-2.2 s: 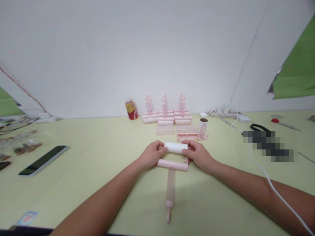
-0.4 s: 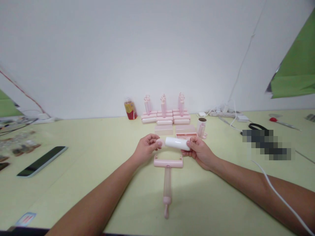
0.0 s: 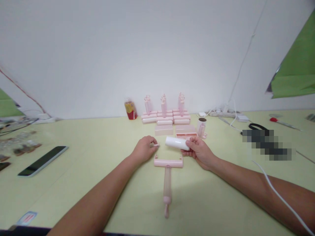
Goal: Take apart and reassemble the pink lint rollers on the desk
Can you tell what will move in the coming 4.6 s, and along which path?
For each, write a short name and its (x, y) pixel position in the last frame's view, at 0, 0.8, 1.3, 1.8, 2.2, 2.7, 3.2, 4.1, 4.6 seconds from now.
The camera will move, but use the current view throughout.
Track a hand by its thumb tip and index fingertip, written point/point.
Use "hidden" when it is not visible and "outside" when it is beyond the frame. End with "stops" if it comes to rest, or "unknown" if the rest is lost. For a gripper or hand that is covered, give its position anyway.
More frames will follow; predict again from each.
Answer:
white lint roll: (178, 143) (175, 144) (148, 132) (149, 125) stops
round pink end cap: (156, 145) (157, 146) (158, 146) (158, 146) hidden hidden hidden (170, 144) hidden
round pink end cap: hidden (187, 147) (184, 146) (184, 147) (186, 146) (179, 146) (175, 146) hidden hidden
left hand: (158, 147)/(157, 146) (165, 143)/(163, 146) (143, 129)/(143, 130) (149, 121)/(149, 122) (168, 142)/(167, 142) (178, 158)/(171, 160) (172, 153)/(169, 153) (177, 157)/(174, 149) (178, 151)/(174, 148)
right hand: (187, 142)/(191, 143) (186, 144)/(189, 144) (183, 147)/(188, 144) (182, 148)/(185, 144) (185, 148)/(184, 148) (187, 152)/(177, 149) (188, 154)/(176, 145) (187, 157)/(175, 148) (186, 157)/(176, 149)

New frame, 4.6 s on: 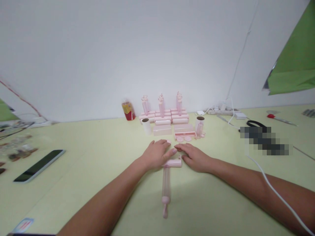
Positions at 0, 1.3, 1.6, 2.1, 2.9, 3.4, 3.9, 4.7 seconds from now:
pink roller head frame: (169, 163) (174, 158) (173, 158) (172, 159) (164, 133) (165, 133) (162, 135) (162, 135)
translucent pink handle tube: (166, 182) hidden hidden hidden (177, 160) stops
pink handle cap with loop: (165, 205) hidden hidden hidden hidden hidden hidden (185, 156)
left hand: (176, 151)/(172, 148) (181, 158)/(184, 152) (180, 158)/(180, 149) (178, 158)/(180, 152) (162, 133)/(164, 133) (164, 133)/(164, 133) (179, 164)/(180, 156) (181, 162)/(177, 163)
right hand: (184, 157)/(174, 149) (183, 160)/(178, 157) (182, 160)/(182, 162) (182, 158)/(184, 161) (182, 160)/(181, 162) (182, 161)/(181, 163) (183, 161)/(176, 156) (178, 157)/(186, 164)

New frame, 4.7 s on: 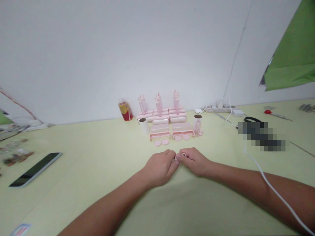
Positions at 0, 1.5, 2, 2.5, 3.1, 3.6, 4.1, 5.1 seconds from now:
translucent pink handle tube: (176, 159) (140, 133) (145, 129) stops
pink handle cap with loop: (183, 155) (180, 156) (180, 155) (180, 155) (178, 156) (141, 144) (142, 134) (144, 135)
left hand: (179, 161)/(175, 162) (138, 135)/(138, 129) (146, 128)/(143, 121) (148, 130)/(143, 123) (178, 162)/(178, 156) (143, 149)/(141, 149) (143, 138)/(141, 138) (175, 156)/(171, 146)

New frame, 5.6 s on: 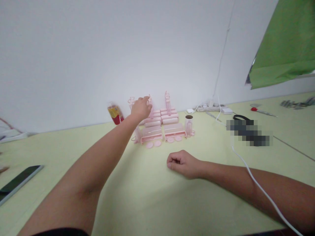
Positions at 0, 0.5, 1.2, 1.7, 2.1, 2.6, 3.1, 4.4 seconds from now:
pink lint roller frame with handle: (151, 114) (149, 108) (151, 147) (129, 138) (126, 138) (129, 140) (158, 148) (170, 187)
translucent pink roller cover: (153, 123) (150, 118) (173, 150) (177, 135) (175, 148) (176, 142) hidden (176, 142)
white lint roll: hidden hidden (172, 151) (150, 138) (147, 137) (150, 140) (175, 155) (173, 161)
left hand: (151, 105)/(149, 98) (149, 95)/(147, 92) (160, 149)/(158, 142) (141, 138)/(141, 134) (138, 137)/(139, 135) (141, 138)/(143, 136) (155, 145)/(153, 141) (171, 151)/(163, 156)
right hand: (169, 166)/(171, 169) (169, 167)/(171, 170) (172, 155)/(170, 147) (177, 145)/(178, 129) (182, 152)/(176, 142) (182, 144)/(177, 136) (174, 153)/(172, 144) (168, 162)/(166, 155)

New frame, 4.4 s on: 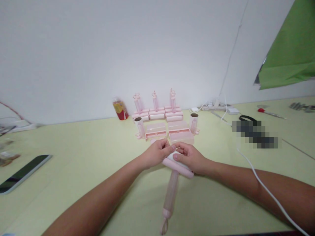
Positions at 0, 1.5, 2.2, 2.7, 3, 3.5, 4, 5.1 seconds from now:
pink lint roller frame with handle: (173, 182) (176, 188) (178, 188) stops
white lint roll: (177, 157) (174, 153) (175, 153) (175, 155) (168, 149) (169, 150) (174, 159) (173, 150)
round pink end cap: hidden hidden hidden hidden (182, 149) (182, 150) (185, 166) hidden
left hand: (176, 147)/(167, 151) (167, 159)/(163, 153) (166, 157)/(162, 149) (167, 157)/(161, 151) (160, 148)/(155, 146) (159, 149)/(154, 147) (164, 151)/(157, 149) (160, 152)/(160, 141)
right hand: (173, 157)/(170, 151) (175, 159)/(170, 148) (176, 159)/(171, 148) (177, 157)/(172, 148) (181, 147)/(174, 143) (180, 151)/(173, 145) (179, 147)/(177, 146) (176, 157)/(172, 145)

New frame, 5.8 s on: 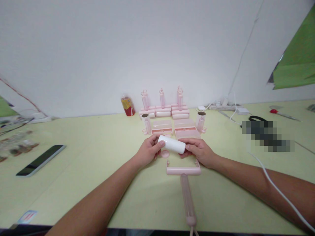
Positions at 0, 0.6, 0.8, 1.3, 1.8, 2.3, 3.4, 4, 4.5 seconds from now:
pink lint roller frame with handle: (185, 184) (185, 184) (185, 184) (185, 184) (185, 184) (185, 184) (183, 185) (183, 184) (190, 164)
white lint roll: (172, 144) (173, 144) (166, 137) (169, 138) (167, 135) (167, 136) (213, 129) (208, 131) (207, 131)
round pink end cap: (165, 154) (165, 154) (165, 154) (165, 154) (174, 153) (184, 153) (184, 152) (184, 152) hidden
round pink end cap: (185, 149) (186, 147) (185, 143) (181, 151) hidden hidden (192, 150) stops
left hand: (166, 142)/(166, 139) (167, 144)/(166, 138) (160, 137)/(161, 136) (162, 136)/(165, 137) (158, 133)/(162, 135) (159, 134)/(162, 135) (182, 164)/(185, 158) (184, 173)/(183, 173) (180, 157)/(175, 161)
right hand: (184, 147)/(178, 142) (184, 146)/(179, 141) (185, 143)/(182, 138) (183, 155)/(180, 156) unknown

